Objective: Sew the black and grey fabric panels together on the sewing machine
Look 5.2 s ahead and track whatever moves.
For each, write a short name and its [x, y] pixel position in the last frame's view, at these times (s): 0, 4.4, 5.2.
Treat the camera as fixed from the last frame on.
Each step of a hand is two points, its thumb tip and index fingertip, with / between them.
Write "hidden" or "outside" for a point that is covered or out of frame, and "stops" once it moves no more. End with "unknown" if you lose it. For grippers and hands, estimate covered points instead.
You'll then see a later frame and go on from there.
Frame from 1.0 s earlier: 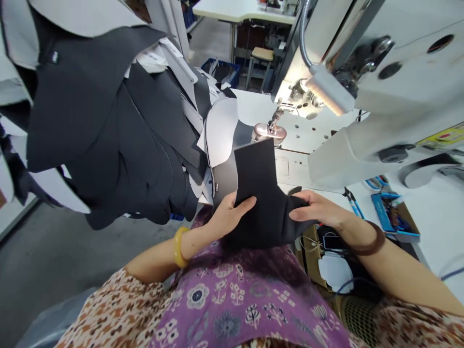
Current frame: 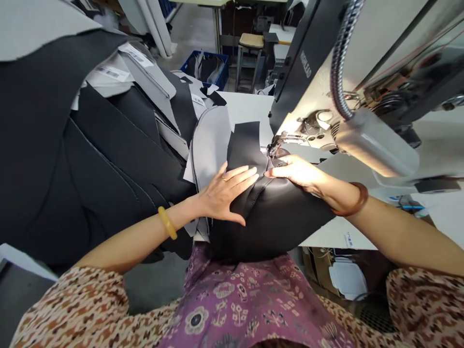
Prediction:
black and grey fabric panel: [267, 208] [276, 198] [275, 201]
left hand: [245, 222]/[254, 177] [265, 181]/[276, 167] [265, 181]/[275, 167]

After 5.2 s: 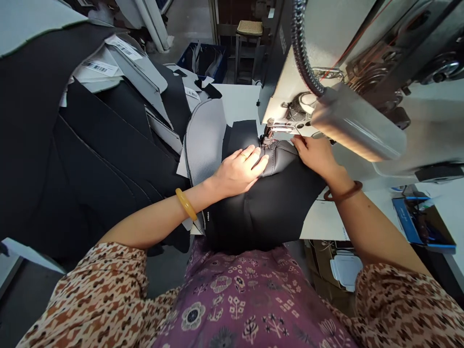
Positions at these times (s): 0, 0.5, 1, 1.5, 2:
small black brand tag: hidden [417, 171] [276, 150] [273, 148] [272, 145]
right hand: [294, 140]/[292, 135] [291, 166]/[286, 153] [284, 170]/[269, 165] [279, 161]/[270, 163] [282, 159]/[269, 157]

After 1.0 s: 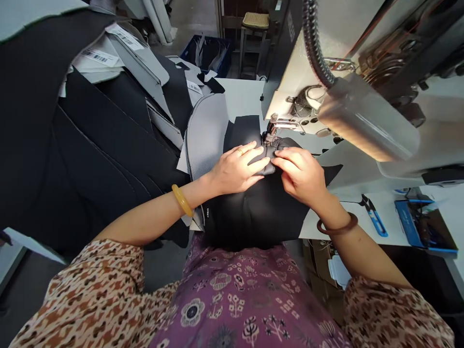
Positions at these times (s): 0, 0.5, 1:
right hand: [287, 169]/[272, 164] [283, 159]/[273, 161] [286, 157]/[272, 155]

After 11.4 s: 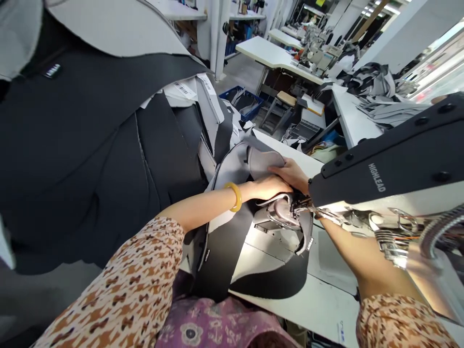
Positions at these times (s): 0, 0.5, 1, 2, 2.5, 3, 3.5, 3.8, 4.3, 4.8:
black and grey fabric panel: [279, 189] [272, 191] [274, 205] [295, 224] [278, 218] [265, 194] [262, 189] [265, 203] [266, 212] [267, 214]

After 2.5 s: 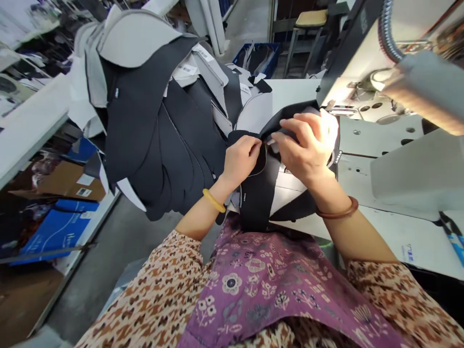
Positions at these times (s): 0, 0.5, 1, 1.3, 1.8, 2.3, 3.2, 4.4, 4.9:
black and grey fabric panel: [279, 130] [275, 126] [272, 123] [272, 130] [275, 138] [277, 140] [278, 143] [284, 137] [281, 138]
left hand: [259, 146]/[262, 145] [238, 129]/[243, 120] [251, 116]/[250, 117] [255, 128]/[256, 136] [263, 149]/[262, 149] [265, 159]/[264, 157] [265, 162]/[264, 159] [269, 162]/[266, 159] [270, 163]/[267, 160]
right hand: [284, 141]/[273, 144] [258, 141]/[257, 138] [260, 144]/[256, 142] [257, 147]/[261, 146] [266, 167]/[271, 171] [271, 174]/[278, 175] [286, 169]/[291, 172] unknown

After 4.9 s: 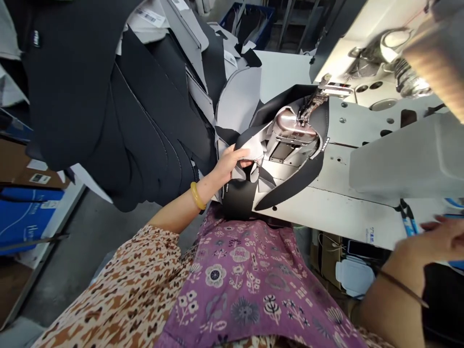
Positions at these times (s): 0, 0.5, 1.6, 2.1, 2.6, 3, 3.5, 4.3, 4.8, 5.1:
wooden-handled awl: hidden [278, 180] [277, 180] [278, 182] [358, 198] [358, 201] [360, 207] stops
left hand: [252, 152]/[249, 148] [251, 153]/[247, 148] [251, 153]/[249, 148] [251, 154]/[248, 150] [248, 156]/[246, 151] [247, 156]/[246, 153] [239, 149]/[240, 145] [250, 173]/[246, 180] [246, 169]/[249, 175] [249, 168]/[247, 173]
right hand: [462, 225]/[448, 221] [273, 176]/[271, 179] [271, 178]/[269, 180] [284, 175]/[282, 179] [355, 192]/[365, 198] [349, 185]/[354, 189] [242, 167]/[251, 172] [258, 152]/[263, 158] [250, 169]/[253, 176] [249, 169]/[253, 170]

